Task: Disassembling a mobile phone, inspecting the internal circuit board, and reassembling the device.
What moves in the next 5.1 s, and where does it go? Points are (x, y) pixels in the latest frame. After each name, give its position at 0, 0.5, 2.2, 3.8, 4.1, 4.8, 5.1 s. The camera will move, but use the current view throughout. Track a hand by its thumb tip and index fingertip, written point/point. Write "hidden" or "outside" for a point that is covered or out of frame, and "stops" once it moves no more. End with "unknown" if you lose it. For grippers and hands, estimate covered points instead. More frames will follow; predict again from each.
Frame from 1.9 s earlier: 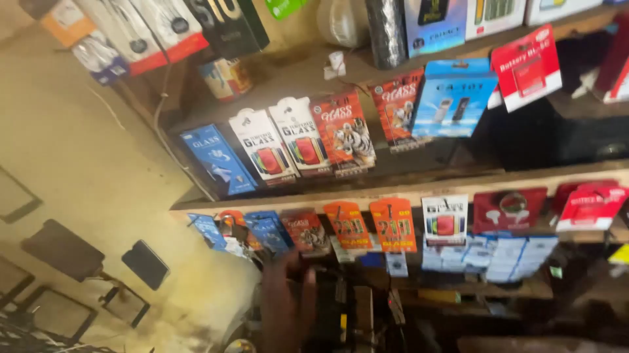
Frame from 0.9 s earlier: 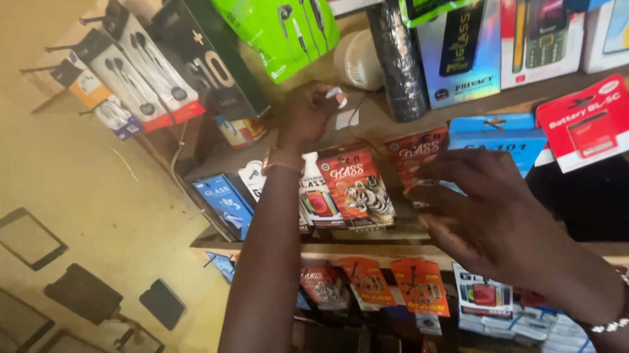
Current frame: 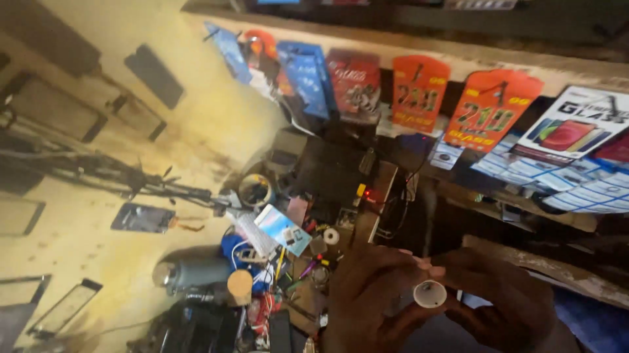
small white round plastic cap: (429, 294) (435, 336) hidden hidden hidden hidden hidden
left hand: (445, 302)/(431, 269) (446, 347)/(429, 316) unknown
right hand: (432, 305)/(433, 269) (436, 339)/(436, 308) unknown

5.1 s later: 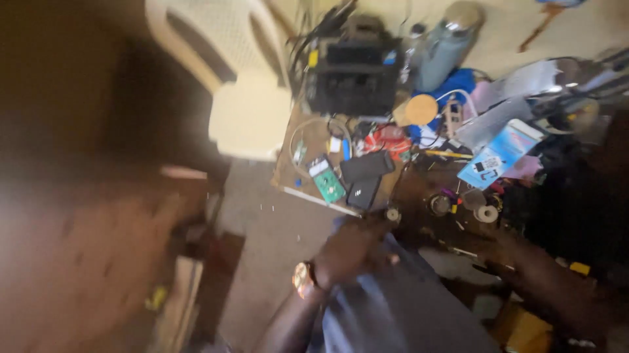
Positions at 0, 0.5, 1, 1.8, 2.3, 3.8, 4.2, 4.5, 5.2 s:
small square green circuit board: hidden hidden hidden hidden hidden hidden (442, 136) (448, 140) (392, 204)
left hand: (399, 262)/(400, 227) (404, 272)/(400, 241) (307, 301)/(302, 291) (280, 291)/(283, 288) (288, 288)/(291, 283) (294, 299)/(297, 297) (290, 287)/(293, 285) (293, 279)/(293, 276) (378, 223)/(362, 193)
right hand: (484, 262)/(473, 240) (487, 273)/(475, 236) (445, 275)/(435, 247) (391, 242)/(385, 219) (437, 208)/(433, 208) (449, 142)/(451, 133) (445, 137)/(447, 140) (454, 141)/(452, 142) (406, 200)/(385, 196)

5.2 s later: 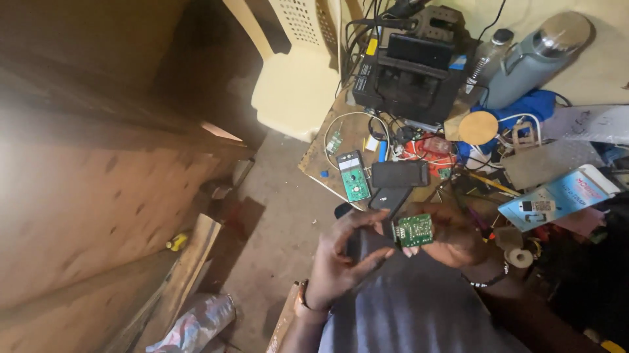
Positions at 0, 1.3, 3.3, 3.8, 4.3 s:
small square green circuit board: (414, 230) (395, 220) hidden hidden hidden
left hand: (392, 251)/(383, 215) (378, 238)/(372, 199) (382, 201)/(381, 183) (406, 203)/(408, 178) (400, 187)/(405, 187)
right hand: (430, 231)/(408, 220) (405, 238)/(395, 211) unknown

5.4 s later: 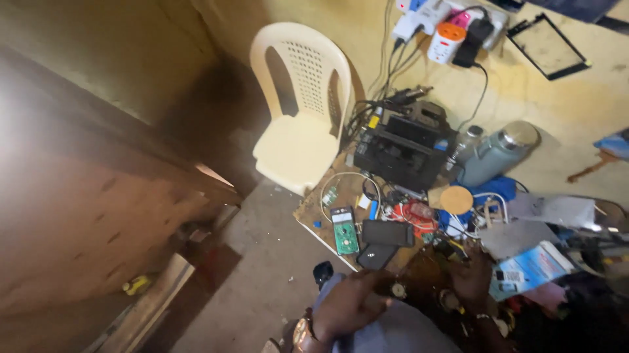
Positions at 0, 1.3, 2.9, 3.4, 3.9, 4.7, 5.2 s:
dark blue smartphone: hidden hidden hidden hidden hidden (250, 255) (288, 270)
left hand: (388, 300)/(392, 274) (358, 318)/(359, 285) outside outside outside (222, 220)/(237, 240) (277, 258)/(285, 230)
right hand: (452, 258)/(466, 242) (417, 255)/(420, 251) unknown

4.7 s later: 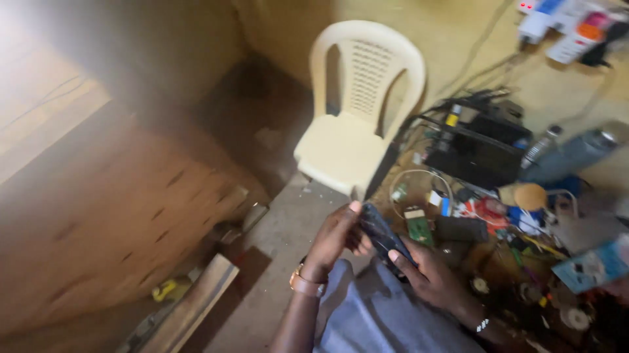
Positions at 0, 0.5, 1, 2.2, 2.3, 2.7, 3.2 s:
dark blue smartphone: (383, 238) (426, 251) (419, 265) (422, 274) (422, 274) (424, 274) (427, 275)
left hand: (357, 203)/(365, 224) (430, 236)/(418, 213) (418, 246)/(412, 220) (414, 255)/(418, 235) (414, 254)/(419, 233) (418, 256)/(420, 228) (423, 259)/(423, 239)
right hand: (392, 252)/(378, 247) (446, 252)/(441, 241) (441, 259)/(439, 260) (433, 274)/(433, 270) (434, 275)/(432, 269) (436, 273)/(435, 270) (441, 276)/(439, 273)

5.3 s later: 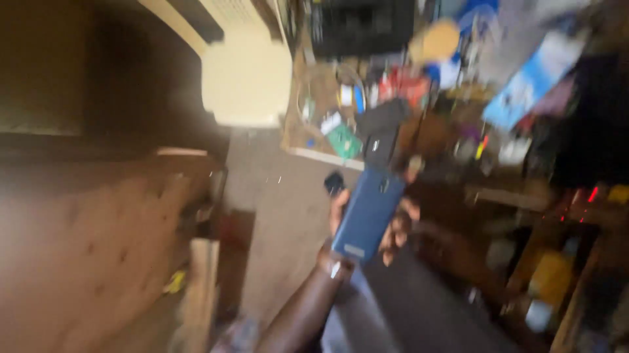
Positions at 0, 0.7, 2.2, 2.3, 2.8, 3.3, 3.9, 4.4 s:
dark blue smartphone: (369, 213) (429, 249) (450, 249) stops
left hand: (339, 181)/(415, 181) (417, 226)/(432, 219) (446, 228)/(444, 221) (447, 228)/(443, 222) (444, 231)/(441, 225) (449, 232)/(444, 226) stops
right hand: (411, 239)/(404, 225) (514, 212)/(512, 194) (510, 193)/(538, 169) (516, 193)/(544, 171) (523, 186)/(542, 160) (530, 184)/(545, 160) (519, 185)/(535, 158) (515, 186)/(540, 160)

